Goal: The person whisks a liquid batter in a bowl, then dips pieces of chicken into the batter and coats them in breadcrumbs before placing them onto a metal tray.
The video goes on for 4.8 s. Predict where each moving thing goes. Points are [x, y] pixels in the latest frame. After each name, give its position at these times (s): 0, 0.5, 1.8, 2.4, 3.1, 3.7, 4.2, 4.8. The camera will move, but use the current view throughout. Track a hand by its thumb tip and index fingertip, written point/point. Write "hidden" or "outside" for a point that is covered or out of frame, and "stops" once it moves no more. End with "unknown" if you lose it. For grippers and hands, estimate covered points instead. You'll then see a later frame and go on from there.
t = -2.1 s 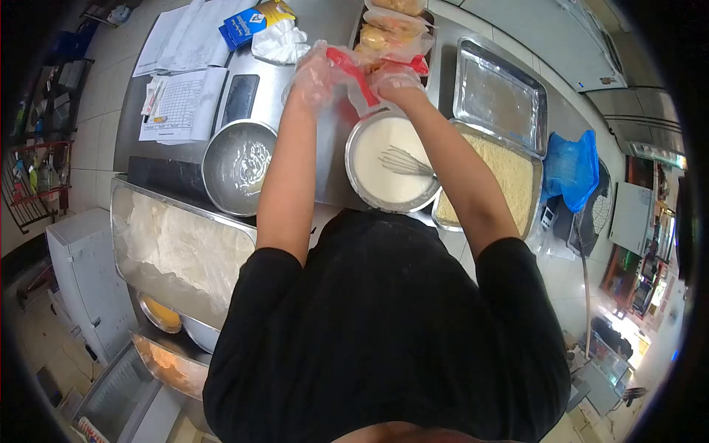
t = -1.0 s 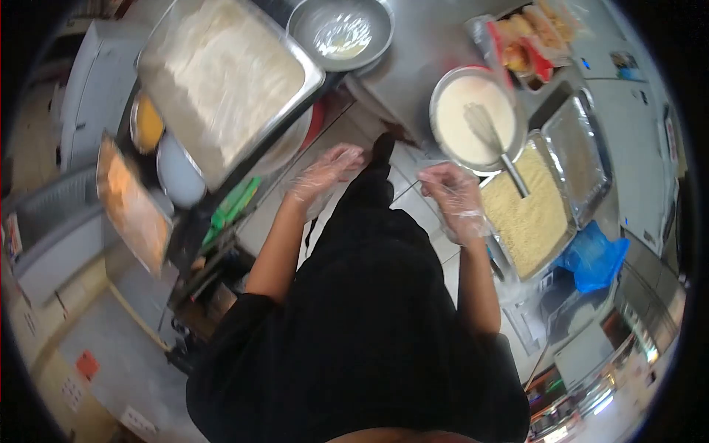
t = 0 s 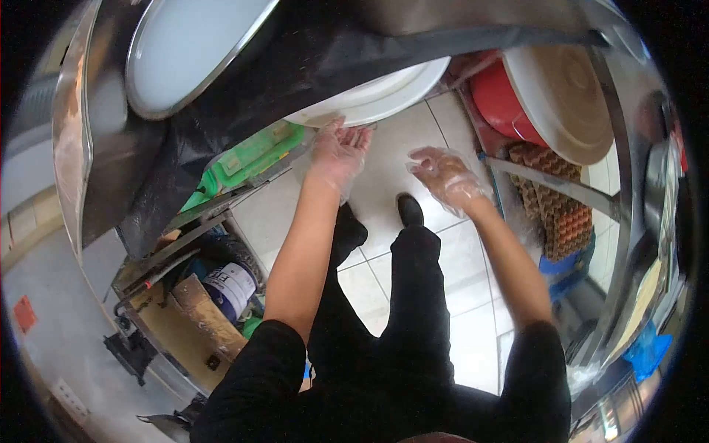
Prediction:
white plastic bucket lid: [371, 97] [337, 62] hidden hidden hidden hidden hidden hidden
left hand: [335, 122]/[345, 122] [276, 95]/[296, 84] [272, 118]/[264, 97] [277, 91]/[291, 77] [296, 98]/[308, 89] [284, 94]/[296, 86] [281, 92]/[294, 84] [292, 98]/[308, 87]
right hand: [416, 167]/[418, 156] [358, 70]/[354, 60] [321, 74]/[314, 62] [499, 200]/[503, 205] unknown

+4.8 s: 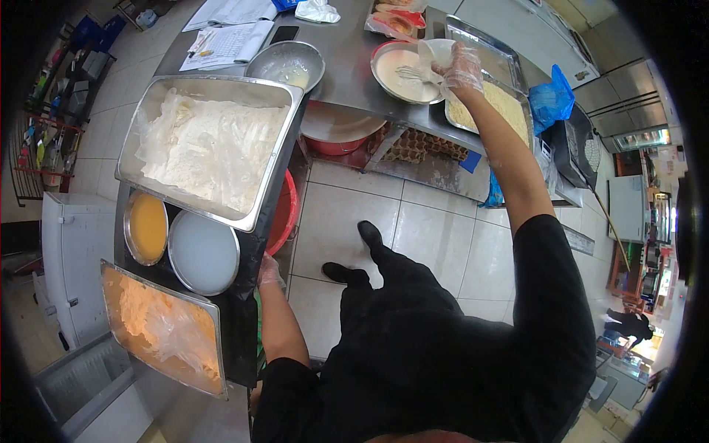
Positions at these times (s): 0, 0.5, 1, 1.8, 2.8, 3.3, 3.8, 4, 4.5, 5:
clear plastic measuring cup: [436, 59] [438, 59] [409, 152] hidden hidden hidden hidden hidden hidden hidden
metal whisk: [417, 75] [417, 75] [417, 75] [417, 75] [430, 62] [426, 64] [417, 72] [419, 71] [412, 71] [415, 63]
left hand: [254, 251]/[255, 241] [246, 255]/[248, 243] [249, 250]/[250, 243] [302, 246]/[300, 243] [388, 76]/[378, 81] stops
right hand: [434, 65]/[456, 47] [436, 63]/[459, 48] [420, 158]/[416, 163] [386, 237]/[378, 231] [451, 95]/[438, 78] [433, 99]/[432, 78] [426, 103]/[424, 83] [430, 100]/[429, 77] [425, 104]/[423, 87] [425, 95]/[423, 76]

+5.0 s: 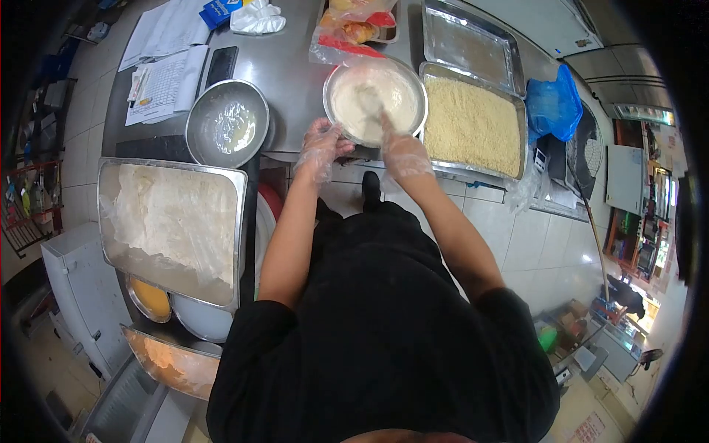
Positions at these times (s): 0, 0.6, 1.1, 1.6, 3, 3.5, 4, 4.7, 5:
metal whisk: [376, 109] [376, 120] [374, 112] [377, 106] [379, 103] [376, 107] [370, 103] [390, 103] [380, 131]
right hand: [391, 145]/[390, 114] [396, 154]/[397, 120] [392, 149]/[390, 118] [394, 145]/[387, 113] [394, 149]/[392, 115] [394, 141]/[390, 117] [381, 137]/[375, 108] [400, 143]/[397, 107] [398, 153]/[394, 120]

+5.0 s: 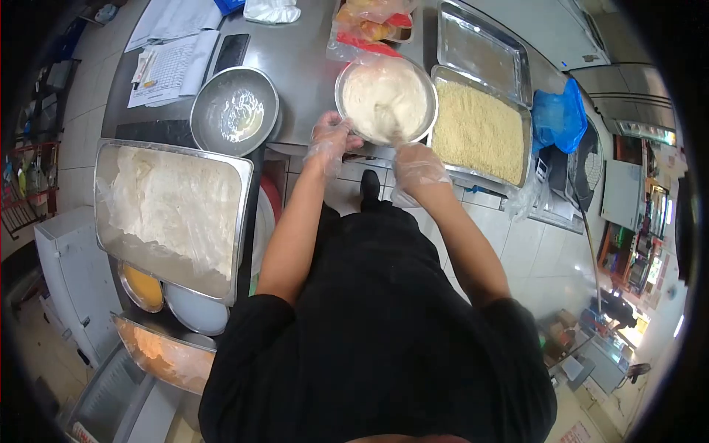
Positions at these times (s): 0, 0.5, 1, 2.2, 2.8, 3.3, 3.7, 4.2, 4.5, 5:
metal whisk: [391, 125] [377, 119] [379, 110] [376, 109] [395, 94] [406, 102] [391, 102] [383, 104] [379, 105] [367, 100]
right hand: [407, 148]/[406, 116] [393, 154]/[392, 128] [397, 143]/[391, 113] [394, 142]/[392, 111] [394, 133]/[390, 103] [406, 137]/[409, 108] [403, 141]/[404, 110] [394, 141]/[389, 113] [391, 143]/[390, 118] [388, 116]/[377, 110]

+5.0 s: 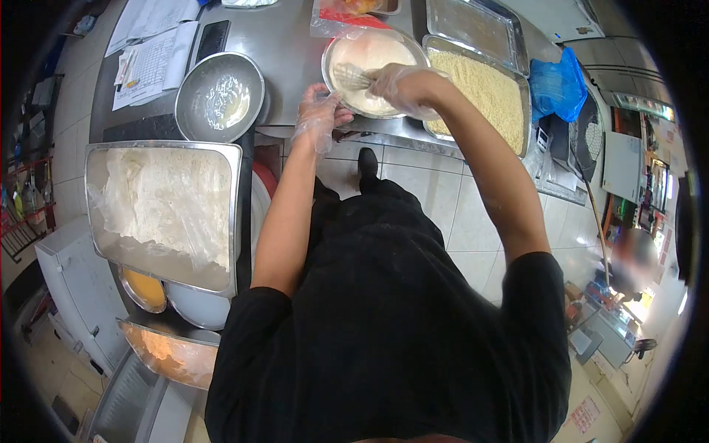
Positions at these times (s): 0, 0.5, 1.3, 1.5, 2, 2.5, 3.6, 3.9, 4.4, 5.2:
metal whisk: [357, 78] [398, 102] [384, 62] [406, 79] [394, 75] [390, 71] [381, 62] stops
clear plastic bag with red label: [348, 19] [348, 19] [348, 19] [348, 19] [348, 19] [348, 19] [337, 17] [344, 10] [351, 9] [328, 17]
raw chicken piece: hidden hidden hidden hidden hidden hidden hidden hidden outside [431, 64]
left hand: [339, 92]/[328, 88] [340, 93]/[329, 88] [341, 92]/[328, 88] [341, 93]/[328, 88] [342, 93]/[328, 87] [342, 94]/[329, 88] [317, 117]/[314, 114] [302, 86]/[305, 86] [308, 47]/[312, 51] [359, 3]/outside
right hand: [380, 91]/[368, 86] [426, 125]/[423, 121] [405, 93]/[396, 64] [426, 106]/[427, 102] [403, 109]/[399, 77] [397, 109]/[401, 79] [335, 2]/outside outside outside [440, 45]/[420, 46]

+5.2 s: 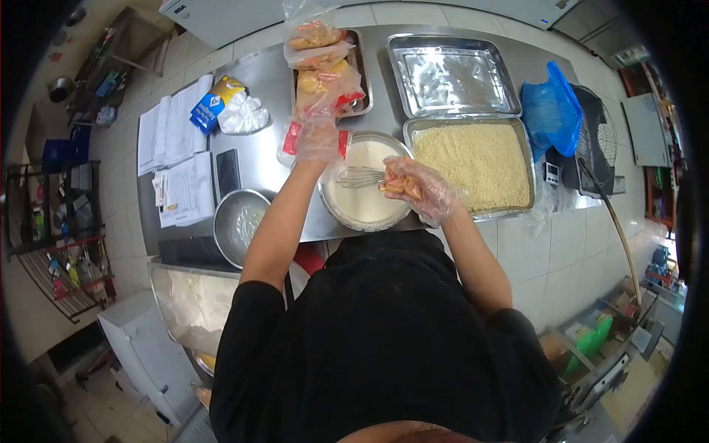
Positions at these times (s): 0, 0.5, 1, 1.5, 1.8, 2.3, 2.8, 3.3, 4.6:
clear plastic bag with red label: [310, 142] [309, 131] [325, 144] stops
raw chicken piece: [399, 185] [407, 183] [407, 185] [382, 181] [406, 185] [399, 169] [373, 185] [402, 192] [383, 182]
raw chicken piece: hidden hidden [328, 111] [347, 179] [332, 183] [374, 206] [368, 214] [342, 207] [340, 204]
left hand: [331, 119]/[326, 113] [338, 103]/[337, 98] [325, 111]/[321, 101] [350, 171]/[355, 169] [334, 179]/[329, 159] [382, 169]/[387, 179] [389, 197]/[389, 184] [362, 202]/[364, 199] [349, 203]/[346, 198]
right hand: [401, 164]/[387, 165] [408, 162]/[393, 163] [406, 164]/[392, 164] [368, 184]/[360, 168] [413, 177]/[394, 164] [402, 171]/[404, 139] [383, 187]/[385, 186] [405, 181]/[399, 183] [381, 181]/[398, 176]

